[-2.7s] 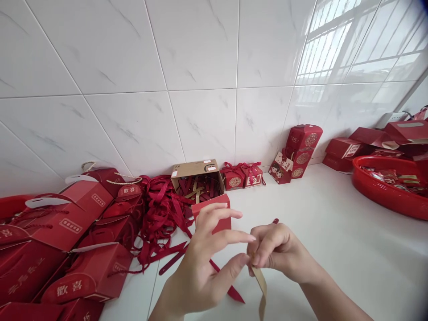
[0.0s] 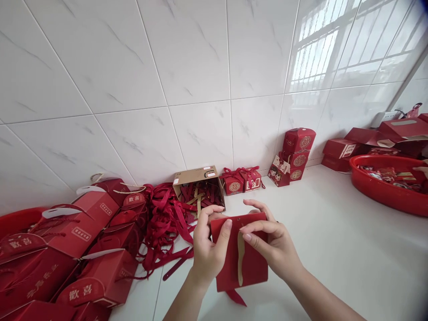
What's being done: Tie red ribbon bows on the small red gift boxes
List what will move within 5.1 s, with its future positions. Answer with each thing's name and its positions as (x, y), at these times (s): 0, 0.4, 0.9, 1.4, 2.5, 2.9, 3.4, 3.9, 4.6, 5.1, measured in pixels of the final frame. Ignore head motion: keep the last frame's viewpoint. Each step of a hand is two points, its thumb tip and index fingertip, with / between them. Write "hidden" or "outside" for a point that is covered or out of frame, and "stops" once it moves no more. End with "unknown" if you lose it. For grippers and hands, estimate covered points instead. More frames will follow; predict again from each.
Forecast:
plain red gift box: (242, 253) (240, 251) (247, 245) (256, 236) (257, 271) (260, 264) (257, 256) (258, 253) (252, 244) (250, 245)
gold handle strap: (241, 256) (239, 253) (242, 247) (250, 227) (230, 259) (231, 256) (232, 254) (236, 253) (241, 271) (242, 270)
left hand: (228, 221)/(223, 213) (231, 229)/(231, 226) (234, 235)/(239, 231) (242, 229)/(229, 208) (230, 252)/(234, 245) (240, 248)/(244, 250) (241, 248)/(244, 249) (240, 247)/(242, 246) (243, 265)/(248, 265) (245, 262)/(231, 250)
right hand: (244, 234)/(241, 234) (244, 234)/(240, 233) (247, 232)/(248, 222) (252, 225)/(262, 222) (251, 271)/(260, 262) (251, 263)/(260, 258) (251, 260)/(259, 257) (248, 260)/(257, 261) (257, 255)/(266, 259) (259, 256)/(269, 264)

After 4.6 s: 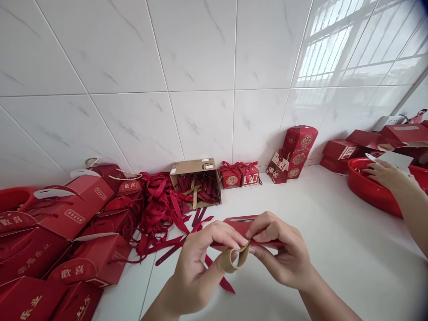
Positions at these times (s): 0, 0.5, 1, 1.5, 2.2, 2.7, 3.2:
plain red gift box: (246, 234) (244, 234) (251, 234) (248, 230) (242, 229) (235, 251) (236, 254)
gold handle strap: (232, 259) (236, 259) (238, 248) hidden (232, 235) (229, 232) (231, 229)
left hand: (234, 254)/(240, 254) (237, 251)/(223, 239) (232, 242)/(215, 241) (228, 246)/(216, 251) (231, 242)/(229, 222) (229, 236)/(233, 233) (233, 237)/(235, 240)
right hand: (249, 246)/(258, 250) (251, 247)/(260, 254) (245, 244)/(250, 228) (247, 248)/(245, 243) (242, 239)/(241, 235) (236, 244)/(235, 242) (236, 242)/(235, 242)

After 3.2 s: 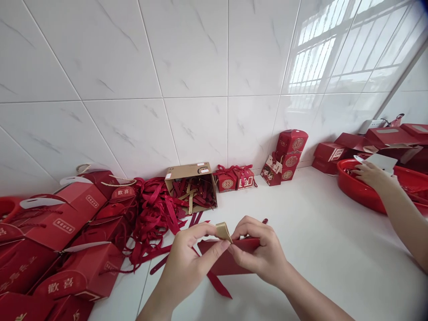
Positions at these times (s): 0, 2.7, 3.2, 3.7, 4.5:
plain red gift box: (229, 256) (265, 174) stops
gold handle strap: (223, 232) (267, 157) stops
red gift box with wedding couple: hidden hidden outside outside (228, 238)
right hand: (231, 246)/(231, 246) (268, 214)/(265, 213) (269, 218)/(268, 217) (268, 217)/(266, 216) (231, 213)/(231, 192)

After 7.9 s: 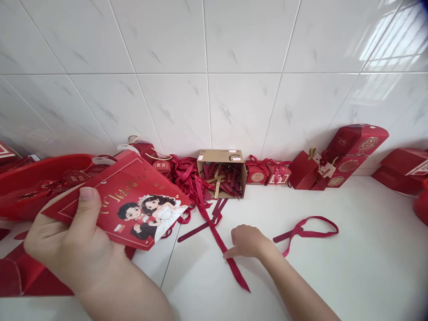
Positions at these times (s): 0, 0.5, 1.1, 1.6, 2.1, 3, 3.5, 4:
red gift box with wedding couple: hidden hidden (137, 207) (140, 209) (185, 206) (279, 199) (279, 199) (253, 210)
long red ribbon: (224, 250) (280, 222) (298, 281) stops
dark red handle strap: hidden hidden hidden hidden (282, 181) (307, 273) (292, 236) (343, 271)
right hand: (229, 256)/(236, 247) (287, 232)/(288, 230) (245, 209)/(243, 208) (224, 179)/(227, 176) (274, 198)/(271, 198) (302, 261)/(300, 280) (293, 233)/(293, 250) (331, 259)/(326, 277)

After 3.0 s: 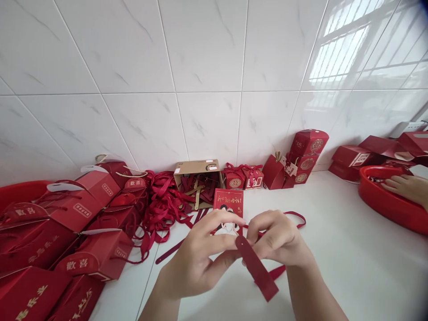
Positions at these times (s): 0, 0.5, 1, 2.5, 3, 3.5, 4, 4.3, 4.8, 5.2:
red gift box with wedding couple: (229, 208) (229, 208) (230, 217) (234, 235) (231, 230) (240, 235) (241, 231) (237, 230) (241, 232) (239, 236)
dark red handle strap: (256, 267) (247, 236) (277, 258) (249, 235) (242, 231) (233, 214) (227, 216) (220, 232) stops
left hand: (237, 249)/(252, 251) (234, 229)/(241, 231) (224, 203)/(212, 189) (230, 224)/(236, 221) (229, 225)/(235, 223) (233, 227)/(240, 224) (225, 224)/(226, 200) (225, 230)/(233, 227) (228, 229)/(234, 226) (226, 226)/(232, 223)
right hand: (251, 257)/(250, 274) (246, 233)/(246, 248) (270, 249)/(265, 266) (249, 219)/(242, 231) (250, 217)/(242, 229) (245, 219)/(250, 209) (234, 226)/(247, 227) (231, 238)/(242, 239) stops

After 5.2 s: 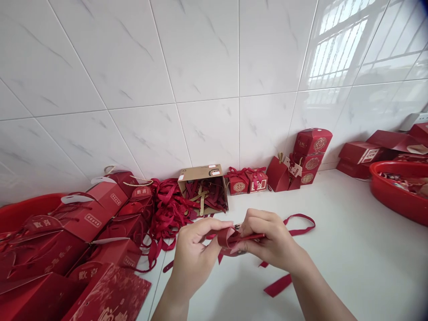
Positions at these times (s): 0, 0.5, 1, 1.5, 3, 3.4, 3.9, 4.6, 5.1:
red gift box with wedding couple: (241, 242) (238, 246) (243, 230) (241, 229) (230, 249) (233, 249) (205, 223) (228, 208) (310, 140)
dark red handle strap: (225, 237) (224, 239) (235, 262) (235, 266) (224, 216) (221, 214) (163, 199) hidden hidden
left hand: (230, 232)/(234, 228) (228, 233)/(237, 233) (224, 252)/(242, 254) (227, 254)/(243, 260) (222, 229)/(223, 206) (220, 218)/(223, 210) (169, 199)/(166, 197) (186, 198)/(187, 190) (166, 198)/(163, 190)
right hand: (232, 245)/(246, 246) (233, 249)/(245, 247) (242, 242)/(240, 239) (247, 243)/(241, 243) (226, 224)/(235, 224) (224, 228)/(235, 229) (227, 246)/(226, 201) (252, 201)/(253, 189) (317, 135)/(332, 123)

